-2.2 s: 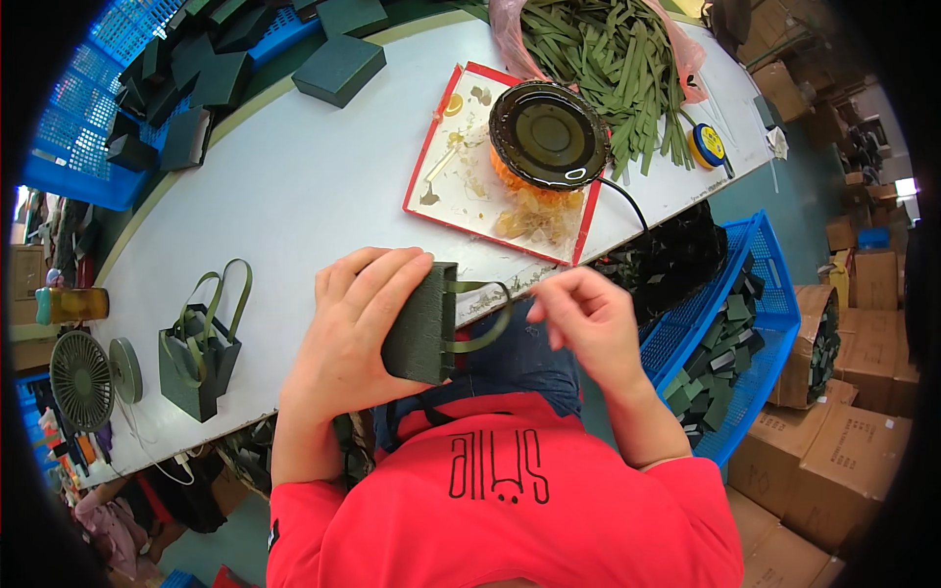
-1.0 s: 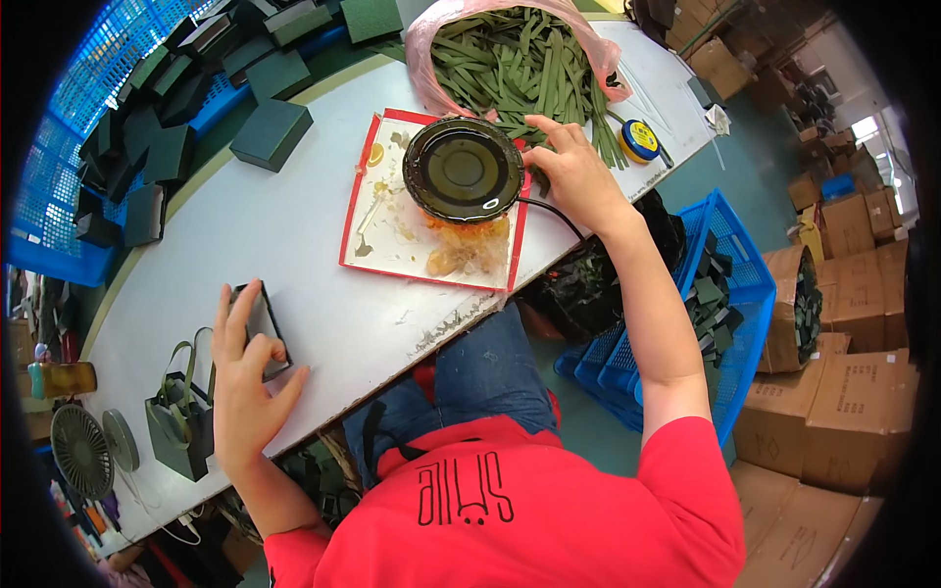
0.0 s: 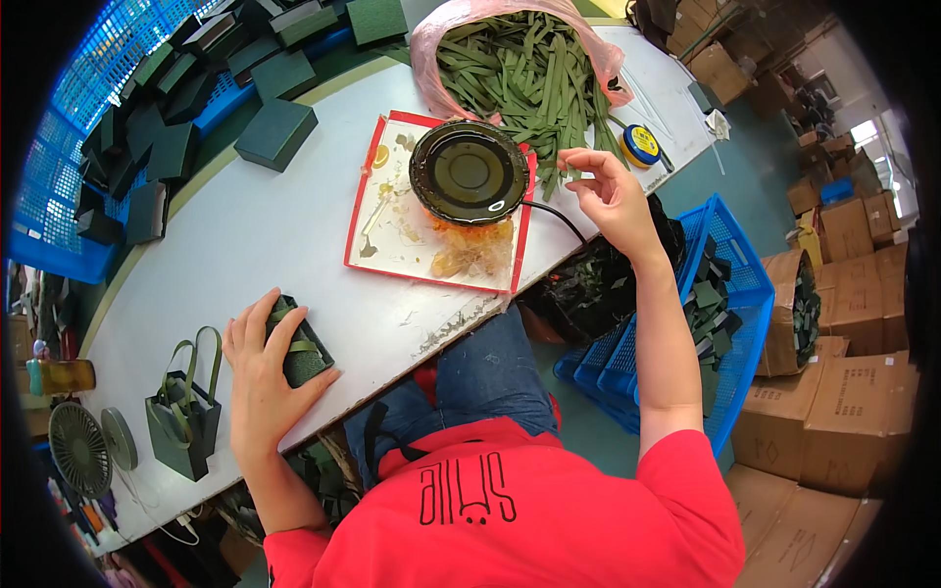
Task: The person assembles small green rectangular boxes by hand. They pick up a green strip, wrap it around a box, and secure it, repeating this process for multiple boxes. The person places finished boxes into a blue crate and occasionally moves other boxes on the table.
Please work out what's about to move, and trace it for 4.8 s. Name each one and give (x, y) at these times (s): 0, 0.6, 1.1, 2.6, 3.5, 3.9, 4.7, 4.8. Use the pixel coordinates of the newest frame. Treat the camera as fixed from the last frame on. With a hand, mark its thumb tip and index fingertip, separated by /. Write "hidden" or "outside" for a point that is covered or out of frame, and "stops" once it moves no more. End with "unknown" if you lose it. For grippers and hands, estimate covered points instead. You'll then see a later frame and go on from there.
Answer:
dark green box with ribbon handles: (300, 344) (300, 346) hidden (360, 364) (360, 366) (356, 368) (366, 358) (372, 365)
olive green ribbon strip: (573, 172) (600, 201) (519, 250) (406, 374) (405, 376) (404, 378) (419, 369) (427, 373)
right hand: (571, 183)/(565, 158) (594, 207)/(588, 194) (523, 226)/(515, 234) (408, 380)/(423, 384) (438, 328)/(427, 335) (442, 338)/(450, 348) (443, 402)/(436, 411) (438, 379)/(417, 396)

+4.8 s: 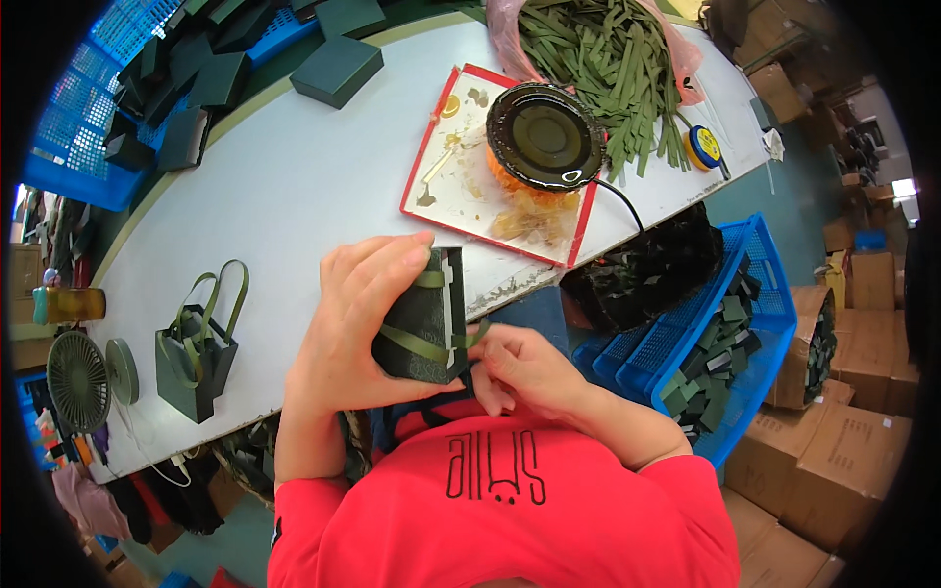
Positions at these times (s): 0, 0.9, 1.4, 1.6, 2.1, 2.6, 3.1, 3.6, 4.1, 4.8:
dark green box with ribbon handles: (422, 319) (387, 316) (397, 316) (397, 316) (397, 323) (416, 345) (426, 354) (418, 345) (386, 329) (403, 336)
olive green ribbon strip: (476, 335) (515, 281) (507, 275) (506, 275) (493, 315) (473, 361) (474, 355) (497, 328) (500, 310) (443, 280)
left hand: (450, 372)/(425, 252) (406, 369)/(375, 257) (415, 370)/(394, 257) (417, 371)/(393, 257) (424, 377)/(401, 259) (442, 403)/(431, 269) (442, 404)/(455, 292) (441, 398)/(436, 275) (424, 395)/(379, 249) (437, 370)/(409, 261)
right hand: (484, 344)/(457, 358) (602, 216)/(586, 210) (582, 194)/(569, 210) (577, 190)/(569, 210) (551, 241)/(549, 257) (462, 303)/(473, 318) (460, 313)/(478, 328) (480, 286)/(469, 301) (543, 246)/(533, 253) (464, 327)/(464, 325)

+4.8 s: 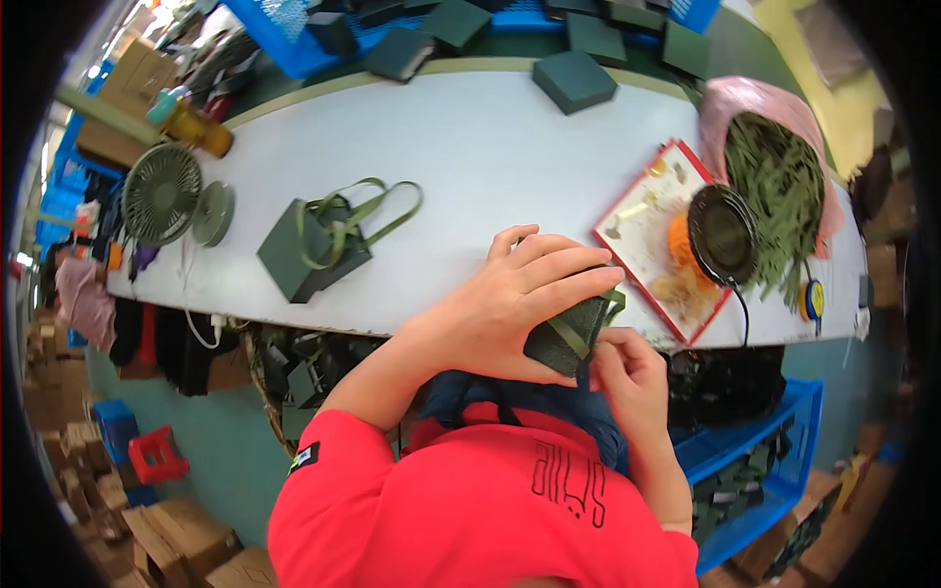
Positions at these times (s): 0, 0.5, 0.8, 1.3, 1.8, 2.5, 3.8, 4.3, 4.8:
dark green box with ribbon handles: (568, 329) (289, 245) (310, 221) (249, 258) (224, 340) hidden hidden hidden hidden
dark green gift boxes with ribbon handles: (312, 250) (312, 250) (312, 250) (259, 285) (235, 347) hidden hidden hidden hidden
dark green box: (595, 38) (595, 38) (595, 38) (595, 38) (595, 38) (595, 38) (581, 35) (426, 143) (406, 148)
dark green box: (685, 49) (685, 49) (685, 49) (685, 49) (685, 49) (685, 49) (685, 49) (685, 49) (590, 50)
dark green box: hidden hidden hidden hidden hidden hidden hidden (686, 54) (649, 84)
dark green box: (398, 53) (398, 53) (398, 53) (398, 53) (398, 53) (398, 53) (398, 53) (398, 53) (438, 93)
left hand: (563, 372)/(606, 273) (313, 244)/(275, 199) (412, 191)/(427, 150) (351, 228)/(328, 203) (234, 330)/(230, 317) (306, 388)/(301, 382) (605, 67)/(596, 28) (423, 148)/(420, 92) (467, 48)/(441, 9)
right hand: (593, 349)/(592, 347) (675, 351)/(665, 367) (727, 344)/(720, 356) (744, 352)/(738, 352) (767, 337)/(757, 335) (770, 336)/(760, 333) (828, 237)/(834, 221) (678, 64)/(710, 40) (648, 64)/(661, 61)

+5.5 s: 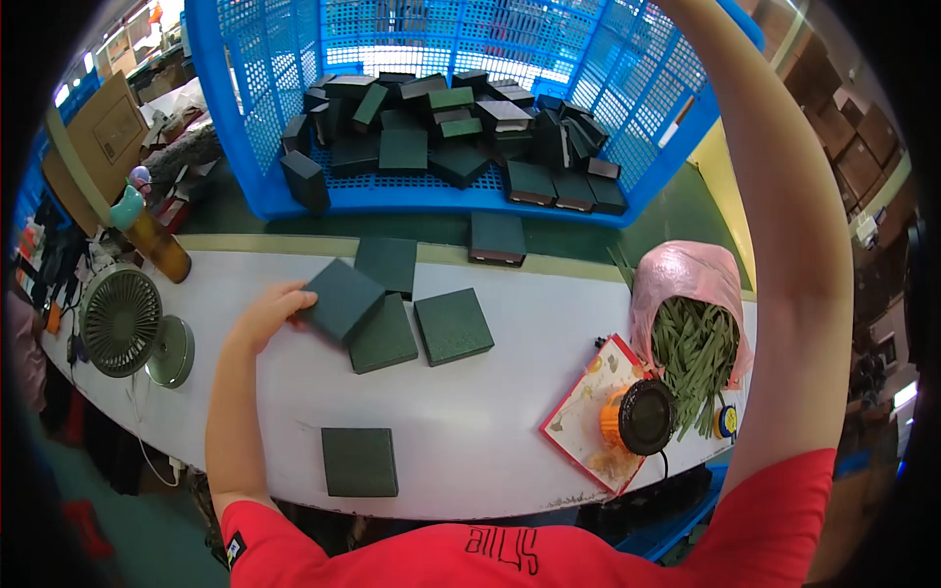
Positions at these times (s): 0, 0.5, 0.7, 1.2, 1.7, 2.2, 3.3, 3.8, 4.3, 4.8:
dark green box: (360, 462) (360, 462) (360, 462) (360, 462) (360, 462) (360, 462) (468, 434) (463, 466) (482, 462) (492, 465)
dark green box: (341, 300) (306, 348) stops
large blue plastic crate: (448, 73) (441, 56) (408, 30) (526, 54) (476, 75) (466, 103) (607, 216) stops
pile of dark green boxes: (445, 132) (445, 132) (431, 107) (452, 155) (448, 163) (449, 174) stops
dark green box: hidden hidden hidden hidden (421, 242) (304, 471) (450, 487) stops
dark green box: (304, 181) (304, 181) (285, 201) (265, 273) stops
dark green box: hidden hidden hidden (538, 194) (546, 295) stops
olive green ribbon strip: hidden hidden hidden hidden hidden hidden hidden (657, 410) (709, 442) (641, 471)
left hand: (311, 296)/(316, 302) (299, 313)/(288, 298) (306, 267)/(283, 223) (446, 207)/(463, 124) (433, 265)/(456, 219) (321, 506)/(317, 446) (496, 485)/(493, 414) (470, 514)/(502, 440) (492, 504)/(515, 436) (499, 504)/(516, 434)
right hand: outside outside (700, 0)/outside (751, 65)/(786, 37) outside outside (674, 454)/(677, 450) (651, 419)/(653, 413) (719, 438)/(717, 433) (654, 465)/(644, 464)

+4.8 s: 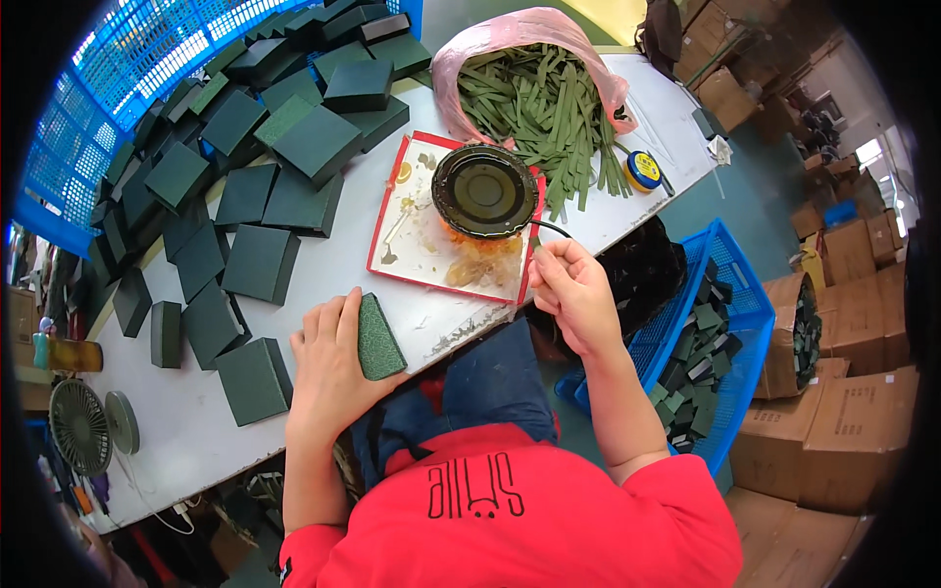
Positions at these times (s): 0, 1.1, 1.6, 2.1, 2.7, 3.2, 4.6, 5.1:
dark green box: (373, 338) (365, 337) (397, 364) (407, 371) (391, 349) (359, 362) (386, 360) (404, 376)
olive green ribbon strip: (532, 265) (524, 255) (441, 386) (459, 383) (438, 362) (459, 343) (467, 335) (451, 394)
left hand: (394, 377)/(352, 292) (394, 380)/(346, 290) (418, 412)/(394, 297) (416, 407)/(409, 309) (413, 388)/(380, 286) (387, 405)/(342, 310) (409, 402)/(376, 307) (420, 416)/(402, 313)
right hand: (542, 249)/(535, 254) (523, 259)/(532, 269) (429, 389)/(446, 389) (433, 395)/(452, 396) (456, 399)/(459, 416) (544, 294)/(524, 283) (524, 249)/(516, 267) (436, 343)/(445, 354)

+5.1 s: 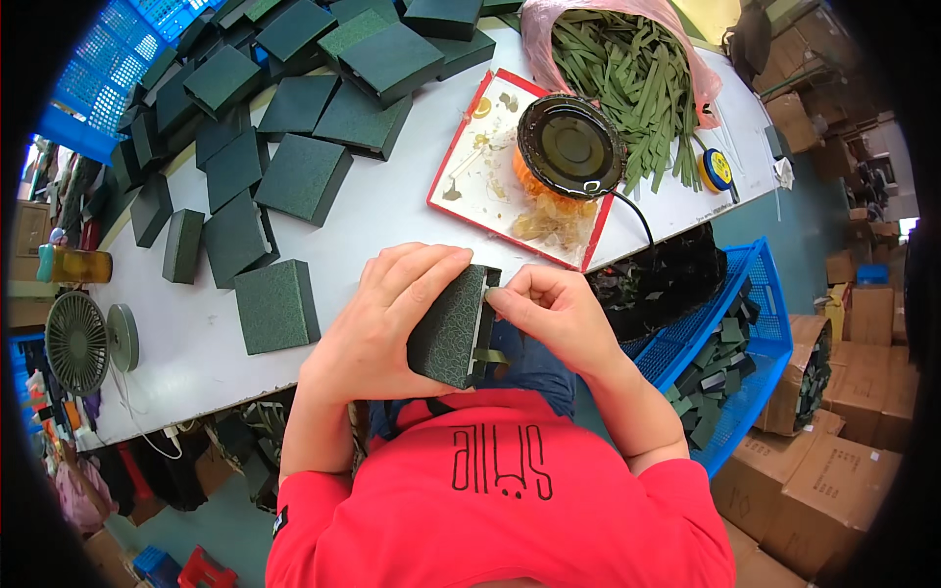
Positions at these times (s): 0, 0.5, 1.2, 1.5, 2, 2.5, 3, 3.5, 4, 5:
dark green box: (453, 326) (459, 335) (352, 267) (350, 284) (363, 270) (382, 282) (397, 274) (399, 273) (433, 295) (449, 313)
olive green ribbon strip: (498, 354) (497, 350) (428, 215) (363, 173) (374, 224) (387, 281) (408, 290) (409, 289) (421, 323) (439, 340)
olive green ribbon strip: hidden hidden hidden hidden (642, 169) (643, 226) (597, 222) (597, 223) (493, 325) (481, 343)
left hand: (457, 372)/(466, 256) (449, 366)/(475, 274) (381, 305)/(350, 220) (330, 262)/(319, 242) (377, 309)/(367, 295) (389, 325)/(380, 230) (413, 315)/(401, 226) (414, 314)/(402, 226) (448, 346)/(448, 240) (450, 356)/(475, 267)
right hand: (493, 296)/(498, 310) (487, 304)/(494, 318) (661, 209)/(651, 224) (644, 185)/(638, 166) (648, 169)/(649, 167) (648, 230)/(643, 227) (604, 201)/(596, 215) (601, 200)/(602, 218) (498, 331)/(508, 338) (478, 341)/(490, 349)

